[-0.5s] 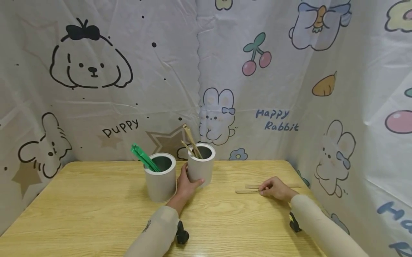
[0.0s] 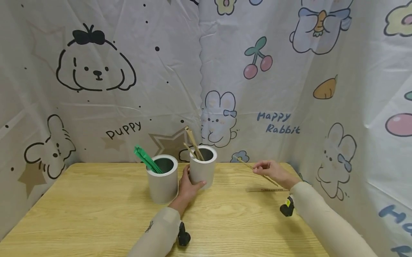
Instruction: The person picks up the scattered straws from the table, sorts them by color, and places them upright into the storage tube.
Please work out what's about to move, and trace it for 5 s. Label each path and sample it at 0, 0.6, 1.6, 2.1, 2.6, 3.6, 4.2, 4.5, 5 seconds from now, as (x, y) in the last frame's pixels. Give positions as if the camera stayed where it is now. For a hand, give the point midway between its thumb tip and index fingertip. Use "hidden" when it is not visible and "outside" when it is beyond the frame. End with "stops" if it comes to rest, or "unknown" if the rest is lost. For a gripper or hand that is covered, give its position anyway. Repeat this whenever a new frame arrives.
tan paper-wrapped straw: (260, 173) (215, 124) hidden hidden hidden hidden hidden hidden hidden
tan paper-wrapped straw: (275, 190) (275, 190) (275, 190) (273, 191) (265, 189) (247, 158) (216, 121) (208, 137) hidden
right hand: (251, 169) (216, 126) (263, 177) (266, 190) (260, 185) (243, 157) (216, 121) (207, 136) (211, 144)

